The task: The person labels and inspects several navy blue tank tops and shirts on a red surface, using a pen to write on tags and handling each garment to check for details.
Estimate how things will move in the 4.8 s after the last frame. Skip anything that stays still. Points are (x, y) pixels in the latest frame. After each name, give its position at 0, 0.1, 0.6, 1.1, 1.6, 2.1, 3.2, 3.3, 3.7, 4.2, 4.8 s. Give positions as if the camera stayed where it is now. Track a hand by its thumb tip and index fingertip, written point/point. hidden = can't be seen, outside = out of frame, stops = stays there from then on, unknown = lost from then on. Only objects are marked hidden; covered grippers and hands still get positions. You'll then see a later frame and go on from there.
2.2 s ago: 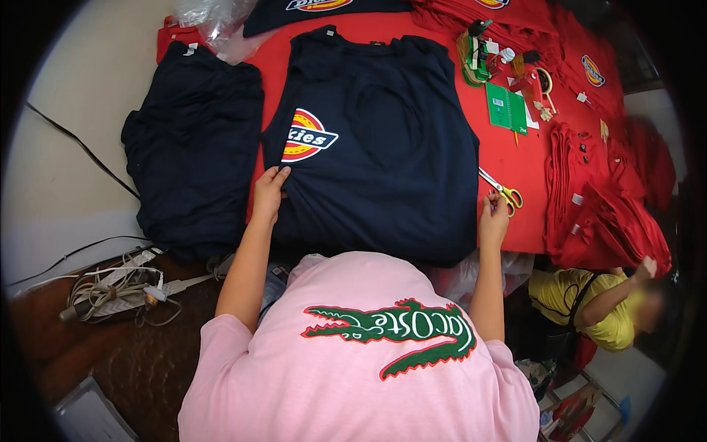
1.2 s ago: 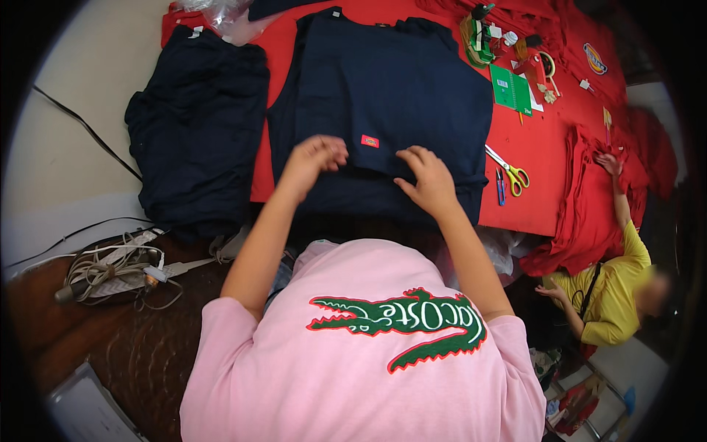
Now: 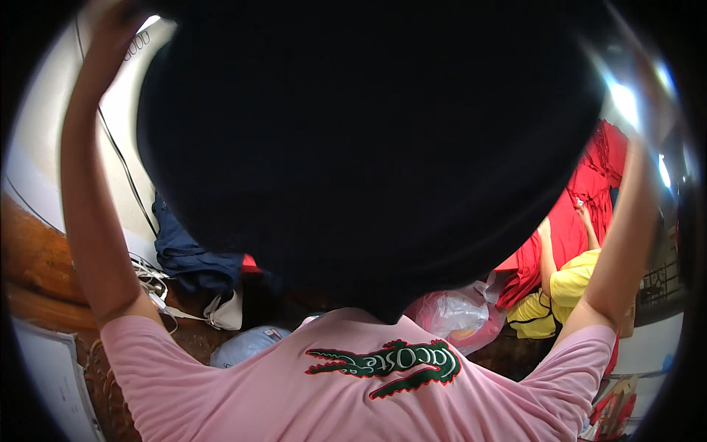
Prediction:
navy Dickies tank top: (370, 144) (369, 159) (344, 173) (340, 248) (347, 235) (347, 229) (343, 210) (343, 209) (341, 200) (336, 165) (328, 190)
left hand: outside (190, 38)/(184, 32) (178, 249)/(165, 239) (275, 353)/(267, 336) (270, 274)/(266, 261) (285, 213)/(284, 198) (297, 135)/(310, 143) (297, 136)/(310, 144) (294, 134)/(310, 141) (356, 175)/(351, 167) (351, 209)/(356, 178)
right hand: (597, 49)/(594, 48) (568, 38)/(563, 38) (550, 218)/(542, 214) (430, 342)/(427, 338) (427, 248)/(430, 243) (436, 221)/(438, 222) (413, 153)/(407, 155) (414, 153)/(407, 155) (399, 146)/(385, 153) (376, 148)/(358, 144) (371, 186)/(348, 176)

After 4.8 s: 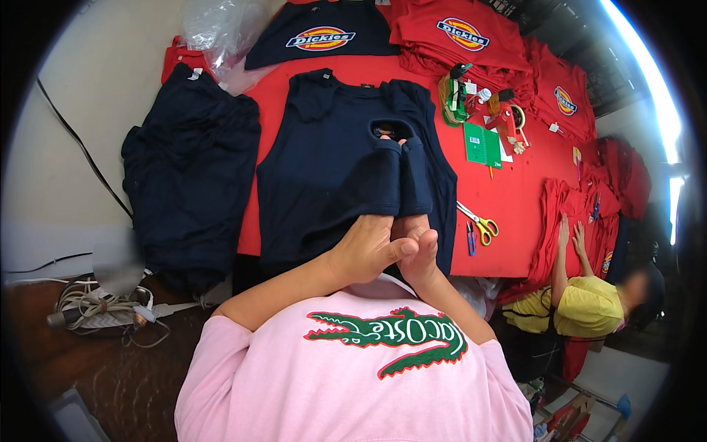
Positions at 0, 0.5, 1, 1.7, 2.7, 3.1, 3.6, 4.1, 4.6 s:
navy Dickies tank top: (365, 204) (366, 205) (365, 183) (362, 191) (373, 239) (465, 166) (408, 168) outside (314, 7)
left hand: (403, 254)/(399, 181) (216, 140)/(321, 99) (248, 52)/(313, 62) (285, 171)/(287, 172) (247, 210)/(233, 201) (148, 127)/(151, 120) (69, 83)/(81, 46) outside (248, 53)/(252, 46)
right hand: (438, 233)/(388, 177) (496, 160)/(464, 143) (454, 96)/(438, 96) (434, 213)/(439, 213) (479, 235)/(480, 234) (596, 186)/(602, 172) (636, 119)/(636, 88) outside (414, 23)/(408, 23)

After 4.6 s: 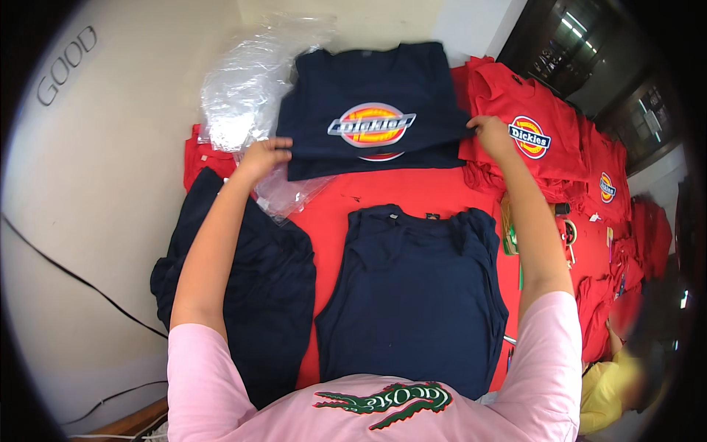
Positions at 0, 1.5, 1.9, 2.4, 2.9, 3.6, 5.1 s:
navy Dickies tank top: (372, 110) (339, 211) stops
navy Dickies tank top: (411, 309) (404, 321) (398, 320) (402, 331) (400, 314) stops
left hand: (285, 158)/(288, 146) (344, 395)/(358, 388) (345, 397)/(356, 390) (338, 430)/(342, 423) (339, 304)/(348, 300) (388, 331)/(386, 322) (460, 353)/(455, 347)
right hand: (479, 126)/(471, 123) (514, 310)/(506, 299) (495, 319)/(498, 298) (496, 396)/(497, 389) (496, 323)/(489, 315) (488, 353)/(487, 348) (505, 356)/(510, 353)

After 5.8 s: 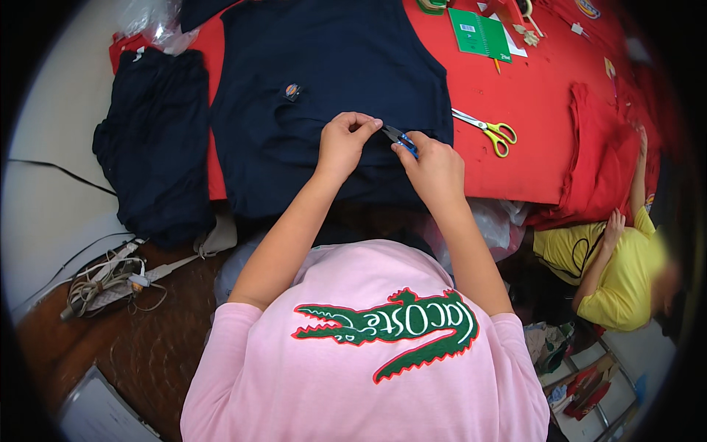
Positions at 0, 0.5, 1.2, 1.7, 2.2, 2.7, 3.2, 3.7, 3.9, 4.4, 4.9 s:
navy Dickies tank top: (331, 116) (330, 119) (331, 115) (327, 122) (326, 120) (323, 119) (322, 122) (306, 114) (297, 120) (308, 112) (285, 109)
blue thread snips: (401, 139) (406, 141) (435, 159) (418, 171) (424, 167) (414, 167) (410, 167) (426, 162) (434, 140) (346, 82) (267, 47)
left hand: (377, 121)/(373, 124) (389, 145)/(385, 144) (401, 154)/(396, 151) (393, 163)/(395, 155) (394, 167)/(395, 156) (391, 168)/(393, 156) (380, 150)/(386, 153) (377, 154)/(385, 157) (370, 172)/(375, 147) (253, 172)/(244, 168) (278, 176)/(275, 161)
right hand: (399, 146)/(411, 143) (403, 144)/(414, 146) (424, 164)/(430, 166) (407, 175)/(409, 175) (412, 174)/(413, 173) (404, 175)/(405, 173) (405, 178)/(413, 168) (402, 171)/(410, 153) (421, 136)/(423, 124) (389, 73)/(381, 75) (253, 52)/(270, 55)

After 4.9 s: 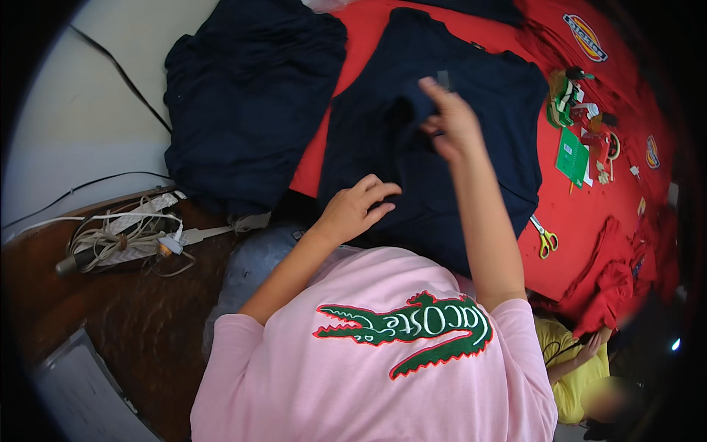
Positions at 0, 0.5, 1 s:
blue thread snips: (444, 86) (554, 222) (527, 223)
left hand: (389, 207)/(391, 191) (400, 219)/(407, 218) (418, 191)/(427, 180)
right hand: (431, 82)/(438, 93) (552, 215)/(543, 210) (521, 223)/(528, 216)

